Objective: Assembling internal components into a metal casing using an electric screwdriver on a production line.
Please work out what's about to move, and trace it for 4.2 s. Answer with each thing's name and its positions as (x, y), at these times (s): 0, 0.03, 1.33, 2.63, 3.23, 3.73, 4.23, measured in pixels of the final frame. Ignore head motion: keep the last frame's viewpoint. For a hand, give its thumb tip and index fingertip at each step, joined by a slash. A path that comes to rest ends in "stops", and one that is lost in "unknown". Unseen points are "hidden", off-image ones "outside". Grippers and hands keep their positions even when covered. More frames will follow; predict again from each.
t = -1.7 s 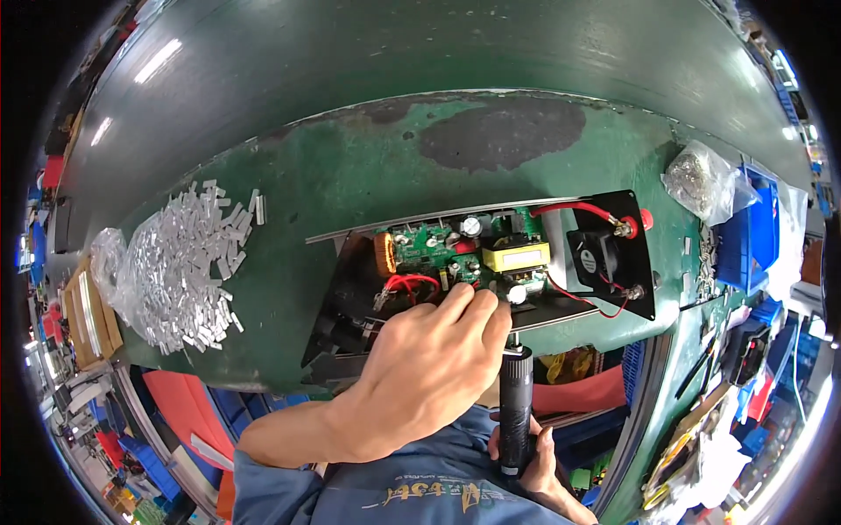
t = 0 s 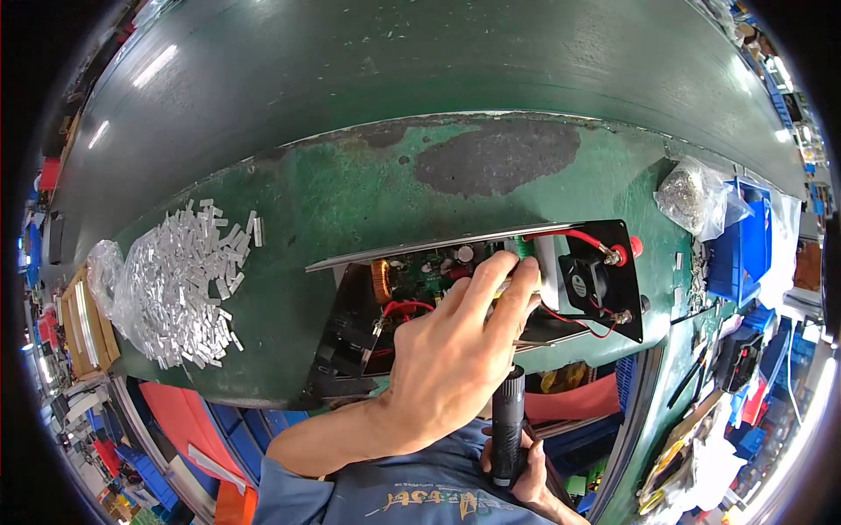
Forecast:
open metal casing with circuit board: (470, 291) (470, 291) (475, 298) (562, 314) (483, 282) (463, 263) (433, 262)
black electric screwdriver: (507, 423) (506, 423) (491, 427) (652, 313) (646, 275) stops
metal tweezers: hidden hidden hidden (475, 400) (463, 224) (410, 227) hidden
left hand: (519, 311)/(528, 271) (518, 311)/(528, 270) (458, 345)/(464, 334) (519, 338)/(521, 321) (488, 233)/(443, 223) (424, 220)/(374, 235) (376, 243)/(349, 296)
right hand: (544, 441)/(480, 428) (543, 441)/(479, 428) (536, 446)/(470, 435) (676, 371)/(665, 328) (733, 304)/(701, 259) (762, 290)/(708, 208) (659, 240)/(658, 229)

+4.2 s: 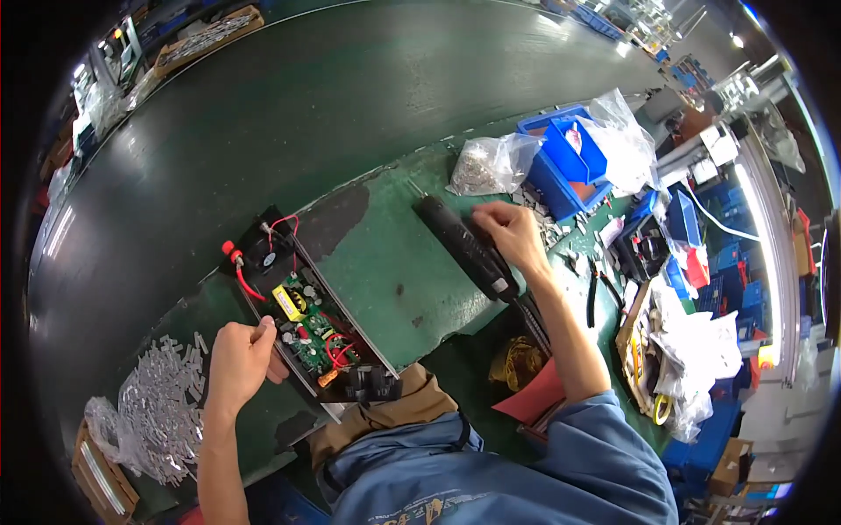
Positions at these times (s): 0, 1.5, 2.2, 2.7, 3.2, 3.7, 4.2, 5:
open metal casing with circuit board: (307, 315) (310, 338) (301, 334) stops
metal tweezers: hidden hidden hidden (189, 401) (247, 367) stops
left hand: (267, 317)/(270, 360) (187, 404)/(184, 403) (151, 439)/(165, 421) (151, 420)/(172, 401) (257, 376)/(251, 354) stops
right hand: (477, 213)/(476, 206) (419, 330)/(415, 310) (515, 165)/(509, 159) (512, 172)/(514, 172) (357, 354)/(350, 345) (328, 371)/(324, 360) stops

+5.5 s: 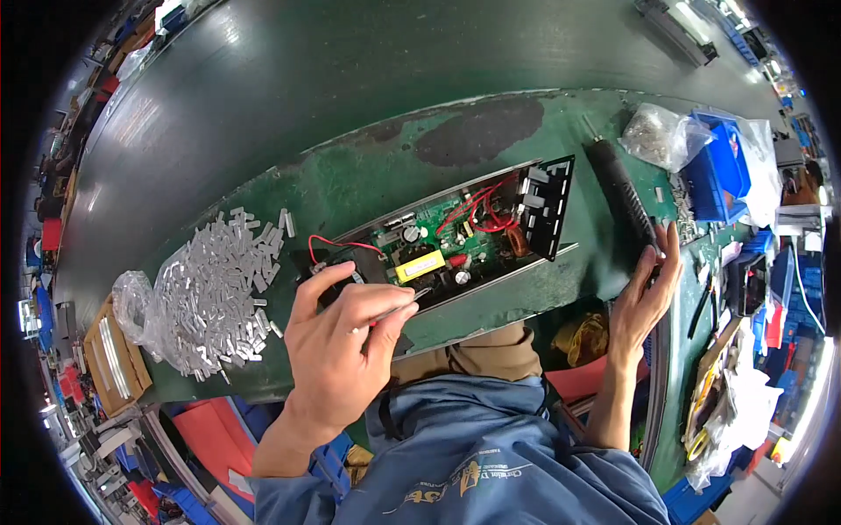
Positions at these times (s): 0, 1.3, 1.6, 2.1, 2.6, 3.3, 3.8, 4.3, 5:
black electric screwdriver: (623, 194) (472, 391) (471, 389) (468, 393) (465, 392) (462, 391) (469, 394) stops
metal tweezers: (410, 298) (406, 311) (407, 314) (407, 317) (399, 316) (394, 310) (401, 314) (401, 318) (399, 320)
left hand: (405, 305)/(399, 295) (413, 307)/(415, 291) (415, 308)/(416, 293) (413, 311)/(413, 298) stops
right hand: (646, 250)/(669, 223) (502, 413)/(487, 391) (506, 410)/(486, 390) (505, 412)/(480, 397) (498, 414)/(480, 396) (495, 413)/(478, 392) (507, 403)/(471, 405) (517, 395)/(471, 413) (517, 395)/(470, 418)

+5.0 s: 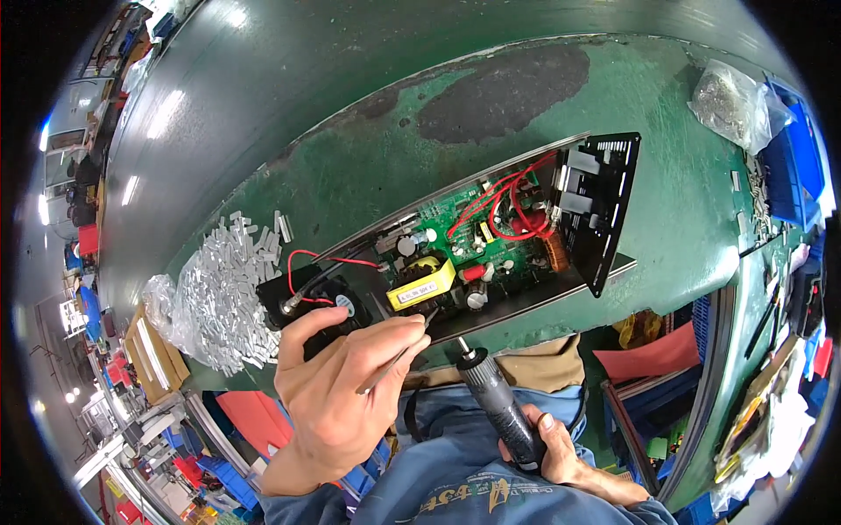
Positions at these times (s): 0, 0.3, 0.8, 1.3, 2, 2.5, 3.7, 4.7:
metal tweezers: (398, 353) (410, 357) (412, 357) (413, 356) (414, 350) (413, 346) (409, 333) (413, 324)
left hand: (412, 344)/(408, 329) (414, 345)/(415, 332) (417, 344)/(420, 334) (416, 340)/(422, 329) (399, 346)/(419, 325) (395, 333)/(418, 321) (393, 323)/(413, 321) (399, 323)/(415, 317)

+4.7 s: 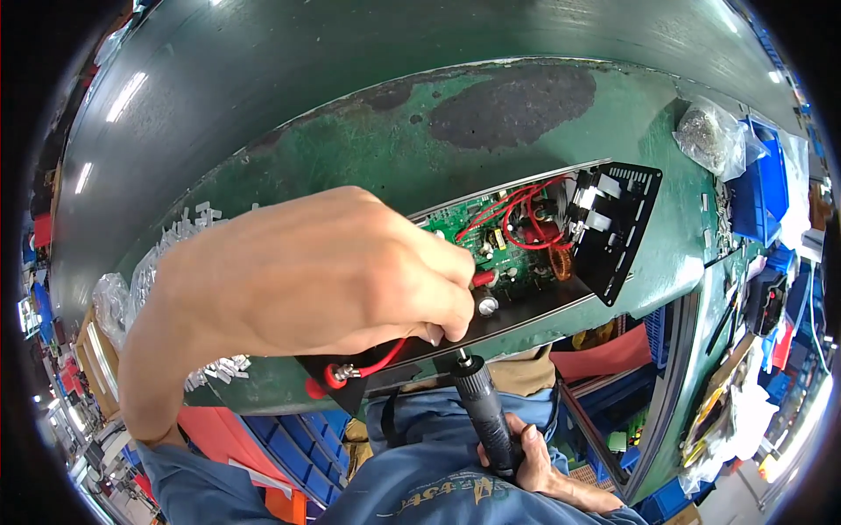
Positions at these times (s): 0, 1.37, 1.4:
metal tweezers: (435, 335) (444, 200) (448, 200)
left hand: (417, 334)/(439, 328) (436, 216)/(419, 198) (439, 216)/(422, 197)

